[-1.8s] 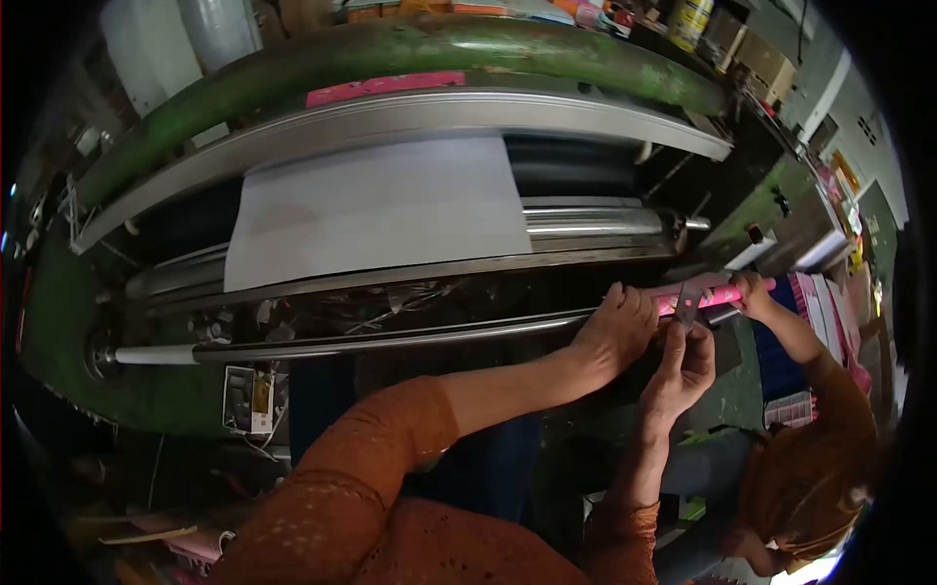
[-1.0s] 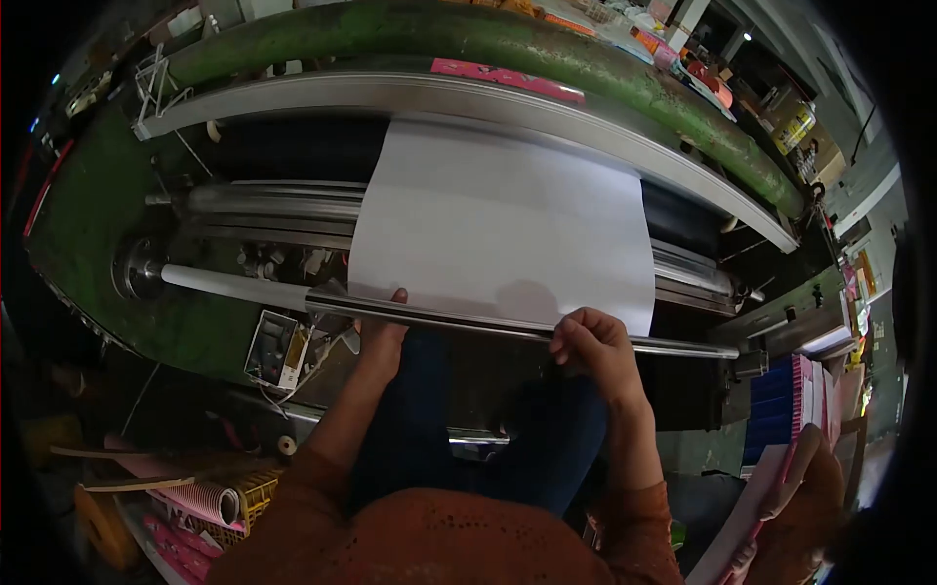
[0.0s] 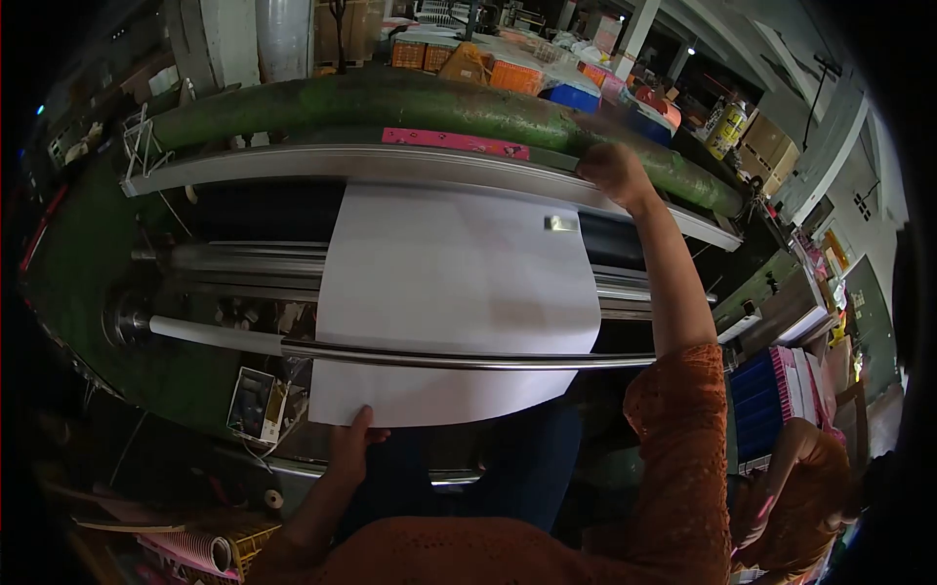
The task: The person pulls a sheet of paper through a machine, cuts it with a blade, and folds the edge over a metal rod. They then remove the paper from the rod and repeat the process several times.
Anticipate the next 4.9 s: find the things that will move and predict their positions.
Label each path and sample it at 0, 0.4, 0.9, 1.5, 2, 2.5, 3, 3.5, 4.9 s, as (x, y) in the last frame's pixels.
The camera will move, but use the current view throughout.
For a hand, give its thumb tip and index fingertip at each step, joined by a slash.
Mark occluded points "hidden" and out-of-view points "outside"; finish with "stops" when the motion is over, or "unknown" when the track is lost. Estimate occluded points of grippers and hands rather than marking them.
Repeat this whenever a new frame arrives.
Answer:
small metal blade: (561, 224) (561, 224) (533, 266) (539, 214) (499, 436) (528, 378) (552, 322) hidden hidden
pink and white wrapping paper sheet: (454, 300) (452, 303) (451, 305) (456, 302) (453, 307) (456, 310) (448, 302) (454, 325) (460, 330)
left hand: (366, 408)/(368, 404) (366, 413)/(368, 410) (365, 414)/(368, 410) (367, 415)/(370, 411) (365, 414)/(367, 411) (353, 398)/(362, 396) (407, 365)/(399, 338) (450, 373)/(438, 345) (464, 340)/(449, 290)
right hand: (578, 173)/(580, 171) (578, 230)/(582, 234) (543, 270)/(545, 265) (543, 230)/(551, 220) (500, 436)/(512, 442) (618, 391)/(614, 378) (566, 326)/(568, 318) (493, 361)/(509, 346) (514, 354)/(533, 314)

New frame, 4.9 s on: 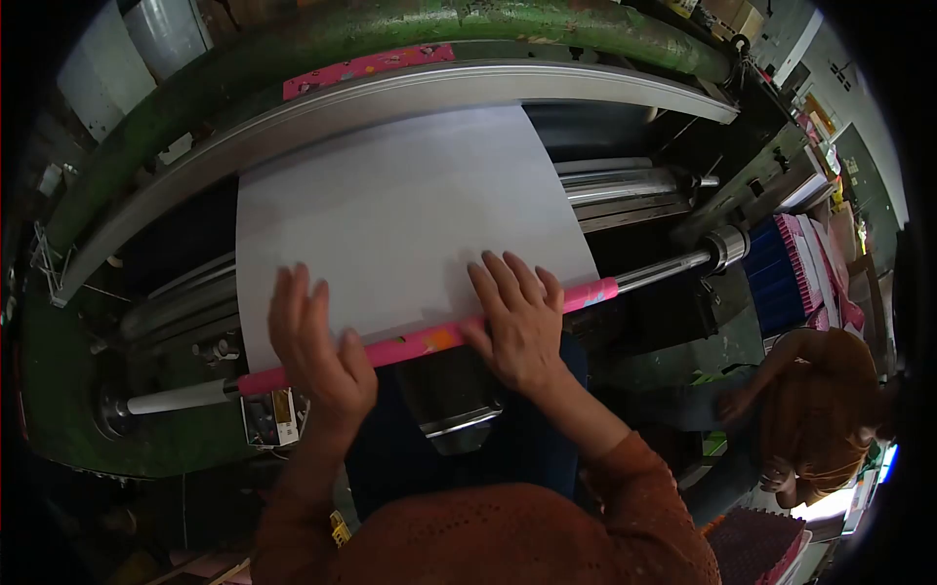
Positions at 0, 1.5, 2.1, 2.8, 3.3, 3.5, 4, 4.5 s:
small metal blade: hidden (421, 388) (510, 425) (274, 392) (216, 320) (310, 285) (583, 211) (674, 288)
pink and white wrapping paper sheet: (417, 285) (410, 261) (410, 261) (410, 261) (346, 287) (341, 285) (430, 327) (682, 275)
left hand: (389, 336)/(345, 285) outside (466, 410)/(461, 403) (414, 400)/(406, 392) (323, 381)/(294, 361) (329, 383)/(301, 370) (314, 384)/(298, 359) (578, 298)/(572, 293)
right hand: (470, 319)/(479, 265) (468, 356)/(471, 353) (509, 403)/(510, 400) (344, 362)/(344, 357) (254, 301)/(257, 297) (256, 301)/(255, 297) (599, 216)/(600, 215) (654, 305)/(656, 303)

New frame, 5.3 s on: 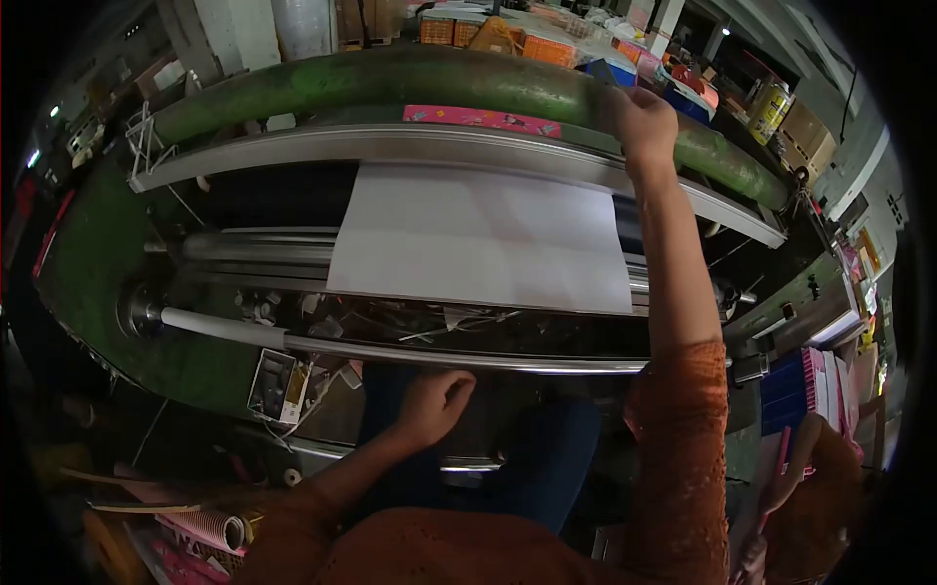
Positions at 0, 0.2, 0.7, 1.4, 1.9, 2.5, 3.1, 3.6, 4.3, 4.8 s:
small metal blade: (600, 76) (581, 81) hidden hidden hidden hidden hidden hidden (592, 83) (449, 370)
pink and white wrapping paper sheet: (480, 237) (480, 237) (481, 256) (475, 274) (472, 283) (475, 297) (478, 322) (481, 314) (480, 300) (480, 300)
left hand: (473, 400)/(475, 387) (420, 353)/(420, 341) (364, 348)/(369, 340) (335, 354)/(350, 357) (462, 370)/(447, 341) (463, 346)/(435, 347) (478, 352)/(462, 310) (510, 351)/(507, 304) (436, 424)/(430, 401) (452, 410)/(456, 405)
right hand: (610, 87)/(610, 97) (541, 232)/(531, 249) (611, 357)/(606, 351) (618, 358)/(623, 353) (555, 341)/(566, 323) (514, 343)/(528, 344) (523, 269)/(534, 239) (558, 284)/(582, 251) (609, 111)/(616, 135) (479, 380)/(482, 381)

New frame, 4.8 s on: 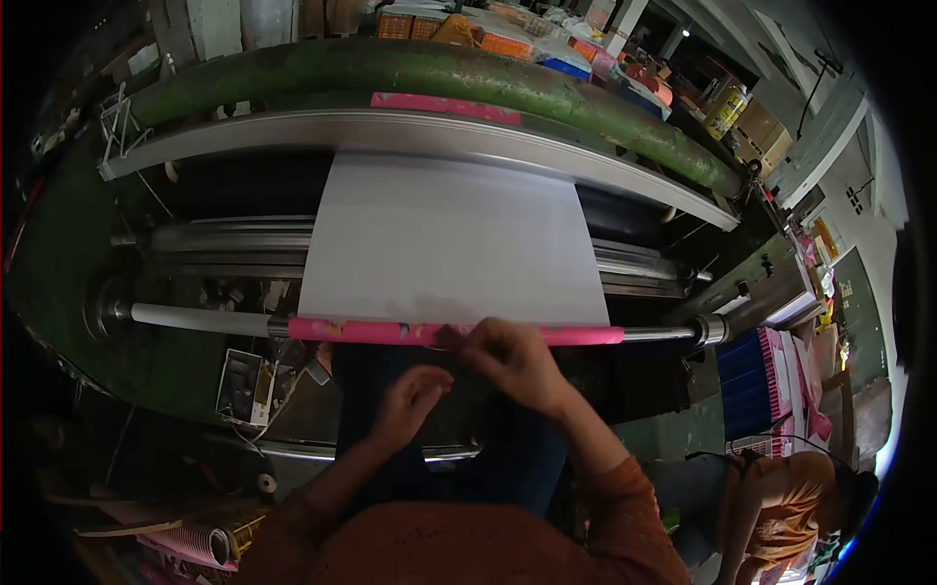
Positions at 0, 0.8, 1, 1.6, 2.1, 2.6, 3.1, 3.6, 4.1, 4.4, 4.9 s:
small metal blade: (451, 339) hidden hidden (320, 256) (308, 262) (479, 290) (636, 319) (696, 312) (581, 92) stops
pink and white wrapping paper sheet: (454, 285) (454, 285) (454, 285) (454, 285) (434, 277) (463, 324) (619, 321) (743, 311) (711, 493) stops
pink and white wrapping paper sheet: hidden hidden hidden hidden hidden (449, 225) (449, 225) (449, 225) (449, 225) (450, 236) (452, 261)
left hand: (442, 387)/(445, 382) (420, 395)/(410, 383) (420, 396)/(412, 385) (428, 409)/(423, 403) (381, 346)/(362, 332) (371, 348)/(362, 324) (546, 343)/(546, 334) (653, 372)/(664, 353) (412, 352)/(409, 339) (349, 303)/(361, 300) (345, 346)/(352, 348)
right hand: (469, 353)/(473, 354) (518, 412)/(520, 410) (516, 415)/(519, 413) (342, 258)/(345, 255) (323, 261)/(324, 259) (549, 281)/(550, 276) (636, 333)/(643, 330) (692, 326)/(693, 327) (567, 149)/(555, 164) (555, 323)/(544, 325) (580, 347)/(579, 355)

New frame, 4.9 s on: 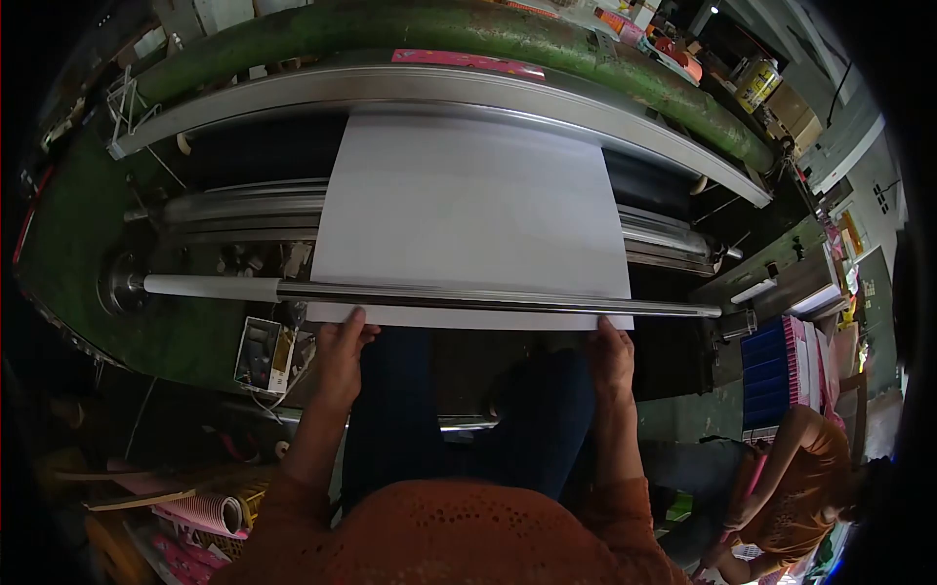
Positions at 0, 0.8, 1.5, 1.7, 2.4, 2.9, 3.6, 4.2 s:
small metal blade: (606, 47) (606, 47) (606, 47) (606, 47) (606, 47) (606, 47) (593, 34) (530, 375)
pink and white wrapping paper sheet: (473, 224) (464, 233) (468, 246) (469, 252) (478, 267) (479, 253) (470, 249) (470, 249)
left hand: (357, 309)/(365, 311) (446, 317)/(440, 286) (463, 290)/(433, 283) (452, 285)/(435, 281) (492, 242)/(477, 202) (492, 277)/(490, 236) (426, 365)/(420, 349) (480, 368)/(480, 358)
right hand: (605, 318)/(603, 326) (596, 267)/(597, 255) (532, 285)/(543, 283) (531, 286)/(543, 286) (535, 294)/(550, 255) (531, 297)/(551, 260) (600, 51)/(597, 64) (523, 380)/(525, 375)

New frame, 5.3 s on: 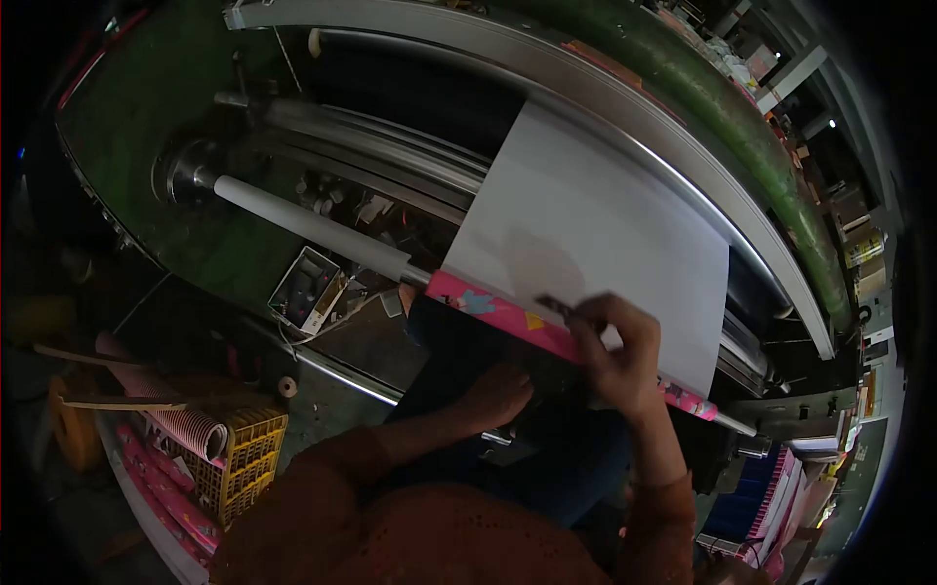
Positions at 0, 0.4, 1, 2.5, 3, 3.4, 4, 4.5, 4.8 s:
small metal blade: (556, 306) (480, 208) (639, 294) (807, 188) hidden hidden hidden hidden hidden
pink and white wrapping paper sheet: (586, 278) (587, 273) (618, 343) outside outside outside hidden hidden hidden
pink and white wrapping paper sheet: hidden hidden (634, 232) (634, 232) (605, 243) (605, 270) (612, 277) (600, 284) (599, 285)
left hand: (522, 401)/(520, 395) (545, 366)/(548, 330) (506, 340)/(514, 310) (556, 365)/(555, 354) (503, 284)/(498, 269) (488, 330)/(492, 328) (551, 380)/(551, 361) (585, 366)/(586, 337) (604, 368)/(581, 331)
right hand: (575, 321)/(577, 317) (499, 219)/(499, 215) (636, 305)/(638, 300) (802, 201)/(785, 201) (677, 371)/(670, 360) (674, 411)/(672, 416) (716, 385)/(723, 383) (636, 376)/(653, 368) (633, 365)/(653, 366)

